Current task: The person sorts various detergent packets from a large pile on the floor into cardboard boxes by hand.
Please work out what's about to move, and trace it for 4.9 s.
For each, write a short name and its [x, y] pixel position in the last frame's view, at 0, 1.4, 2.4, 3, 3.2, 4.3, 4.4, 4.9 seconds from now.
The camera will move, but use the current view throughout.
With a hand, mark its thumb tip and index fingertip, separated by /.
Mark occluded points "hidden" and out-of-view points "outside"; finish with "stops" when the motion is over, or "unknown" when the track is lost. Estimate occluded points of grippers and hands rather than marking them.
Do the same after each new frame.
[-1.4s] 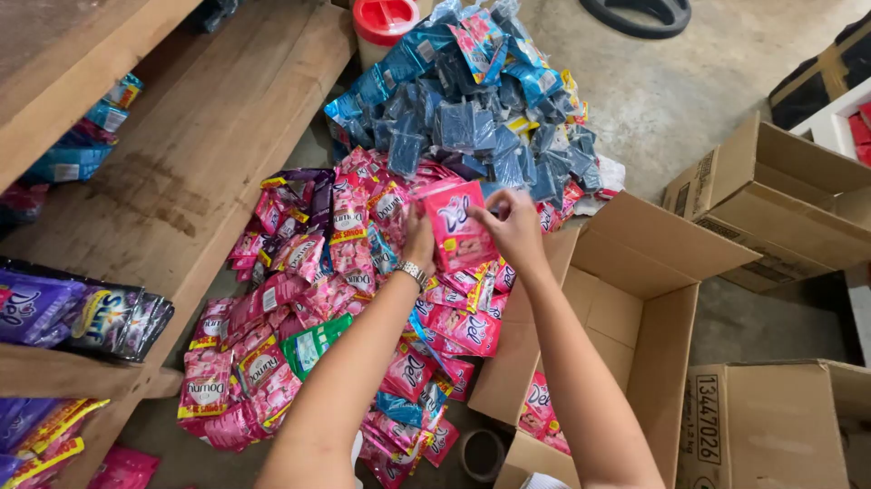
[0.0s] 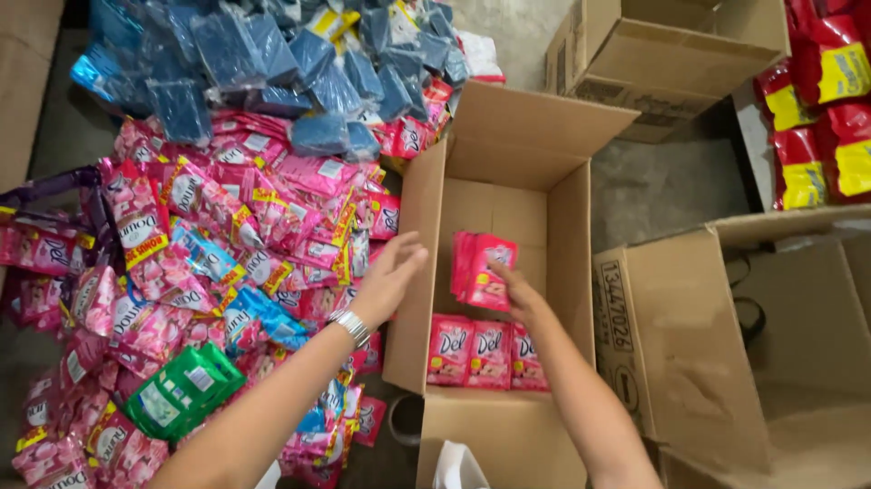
pink Del sachet strip: [485, 270] [441, 274] stops
pink Del sachet strip: [275, 369] [275, 369] [275, 369] [275, 369] [270, 351] [336, 329] [321, 302] [249, 294]
left hand: [422, 255]/[415, 236] [459, 328]/[473, 292] [252, 273]/[254, 238] [201, 346]/[189, 337] [214, 354]/[208, 351] [290, 378]/[290, 349] [286, 356]/[288, 337] [240, 323]/[239, 317]
right hand: [491, 261]/[481, 267] [486, 299]/[488, 270] [416, 231]/[408, 210] [270, 387]/[252, 383] [277, 379]/[269, 315] [346, 358]/[265, 326] [324, 306]/[256, 271] [300, 345]/[301, 335]

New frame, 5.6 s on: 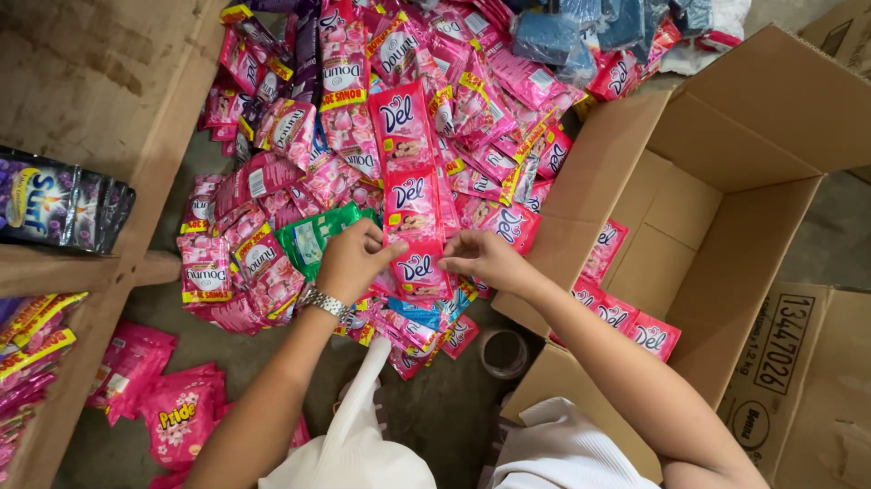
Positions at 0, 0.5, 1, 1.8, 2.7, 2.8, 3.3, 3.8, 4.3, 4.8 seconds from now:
pink Del sachet strip: [412, 201] [413, 206] [422, 191] [432, 200] [432, 223] [434, 226] [494, 213] [479, 214] [440, 267] [454, 235]
left hand: [404, 250]/[379, 248] [412, 250]/[412, 235] [415, 241]/[414, 223] [428, 244]/[429, 240] [376, 195]/[367, 185] [365, 210]/[353, 165] [444, 239]/[447, 207] [456, 232]/[449, 232] [435, 220]/[435, 235] [442, 232]/[423, 193]
right hand: [442, 266]/[447, 263] [446, 224]/[440, 213] [447, 248]/[443, 215] [480, 204]/[456, 205] [457, 266]/[444, 227] [465, 265]/[450, 224] [506, 205]/[524, 151] [506, 176]/[537, 129] [456, 272]/[451, 208] [482, 222]/[503, 162]

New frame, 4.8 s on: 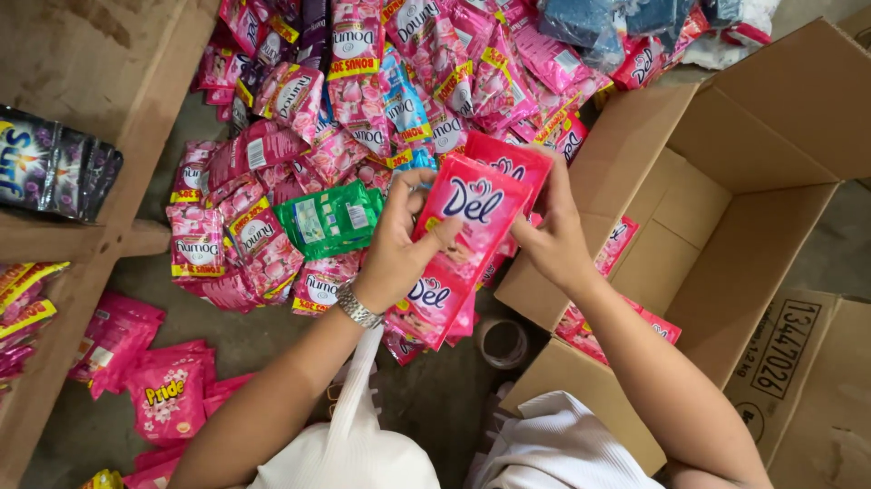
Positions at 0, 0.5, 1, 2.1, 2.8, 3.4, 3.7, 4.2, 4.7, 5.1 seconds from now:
pink Del sachet strip: [465, 224] [457, 218] [386, 177] [454, 225] [460, 227] [575, 220] [703, 250] [645, 274] [637, 276] [633, 268]
left hand: [457, 220]/[439, 178] [453, 211]/[399, 145] [390, 185]/[384, 162] [418, 217]/[425, 182] [444, 209]/[418, 193] [512, 275]/[485, 183] [492, 252]/[478, 188] [489, 254]/[476, 200] [484, 250]/[471, 198] [466, 236]/[452, 187]
right hand: [498, 213]/[525, 151] [465, 238]/[497, 163] [456, 276]/[449, 215] [464, 212]/[487, 165] [478, 197]/[472, 189] [613, 205]/[573, 182] [738, 251]/[719, 220] [645, 264]/[655, 255] [654, 245]/[656, 239] [641, 241]/[654, 224]

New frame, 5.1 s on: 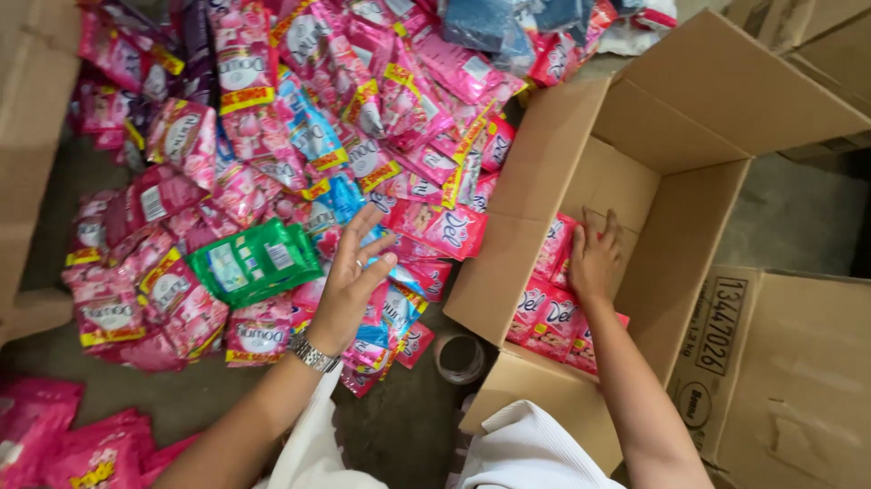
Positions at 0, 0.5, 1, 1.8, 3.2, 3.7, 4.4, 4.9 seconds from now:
pink Del sachet strip: [313, 295] [313, 295] [355, 294] [263, 240] [348, 313] [407, 268] [384, 288] [384, 345]
left hand: [390, 258]/[371, 207] [338, 227]/[334, 210] [348, 308]/[363, 268] [235, 209]/[232, 191] [364, 267]/[365, 198] [385, 271]/[402, 260] [376, 267]/[385, 235] [365, 291]/[362, 291]
right hand: [578, 229]/[589, 209] [479, 220]/[472, 203] [403, 306]/[391, 279] [385, 326]/[374, 305] [422, 327]/[387, 289] [491, 194]/[501, 166] [459, 271]/[433, 192] [417, 285]/[399, 247]

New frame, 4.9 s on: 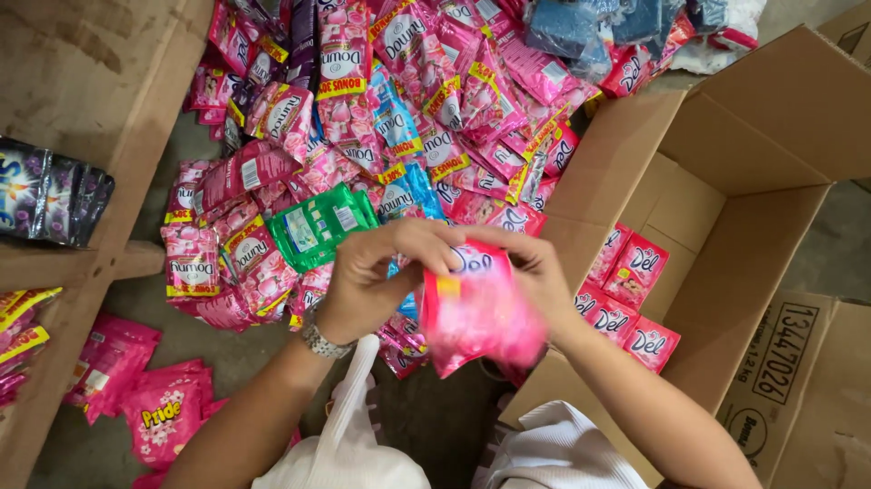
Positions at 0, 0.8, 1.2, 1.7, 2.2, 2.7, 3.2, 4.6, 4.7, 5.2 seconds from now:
pink Del sachet strip: [476, 306] [531, 231] [472, 252] [441, 217] [426, 244] [456, 261] [436, 256] [444, 274] [456, 284] [452, 272]
left hand: [439, 271]/[440, 268] [475, 305]/[478, 306] [407, 213]/[465, 225] [417, 229]/[419, 190] [373, 221]/[400, 199] [419, 242]/[422, 203] [409, 237]/[393, 194] [410, 226]/[468, 228] [430, 242]/[480, 246] [426, 236]/[455, 240]
right hand: [476, 278]/[463, 240] [563, 190]/[586, 149] [497, 285]/[492, 276] [461, 304]/[449, 274] [503, 245]/[489, 234] [499, 236]/[477, 222] [468, 287]/[486, 194] [472, 265]/[454, 205] [474, 244]/[460, 223] [456, 263]/[478, 201]

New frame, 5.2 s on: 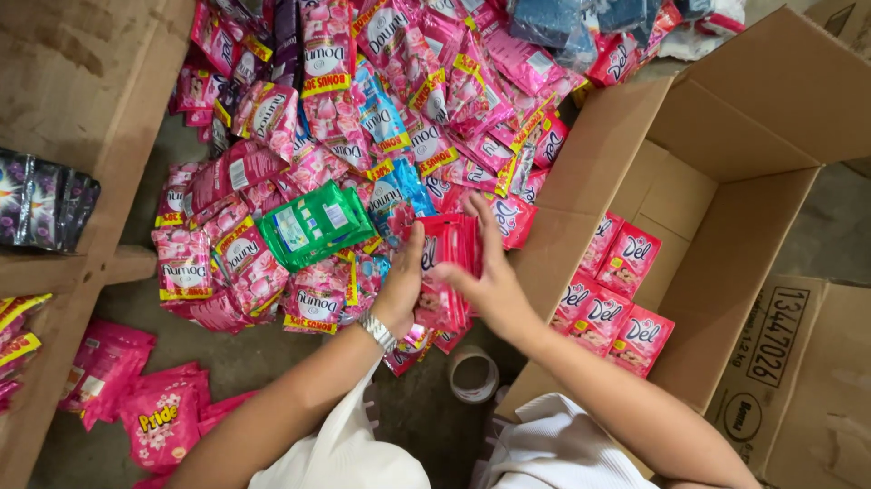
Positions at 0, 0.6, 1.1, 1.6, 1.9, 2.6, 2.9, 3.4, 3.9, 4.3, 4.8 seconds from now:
pink Del sachet strip: [446, 269] [488, 269] [569, 275] [709, 275] [681, 287] [662, 285] [664, 290] [658, 296] [659, 298] [660, 299] [679, 288]
left hand: [419, 234]/[449, 237] [463, 251]/[444, 209] [551, 255]/[536, 204] [505, 246]/[508, 212] [501, 244]/[507, 213] [498, 243]/[506, 217] [498, 243]/[501, 213] [467, 241]/[475, 210] [465, 245]/[466, 213] [469, 243]/[470, 211] [476, 242]/[479, 208]
right hand: [449, 259]/[470, 197] [496, 256]/[481, 243] [601, 265]/[590, 232] [704, 263]/[771, 246] [679, 277]/[729, 259] [658, 270]/[693, 254] [682, 260]/[690, 245] [664, 258]/[666, 249] [681, 255]/[678, 265] [685, 248]/[683, 252] [627, 256]/[647, 227]

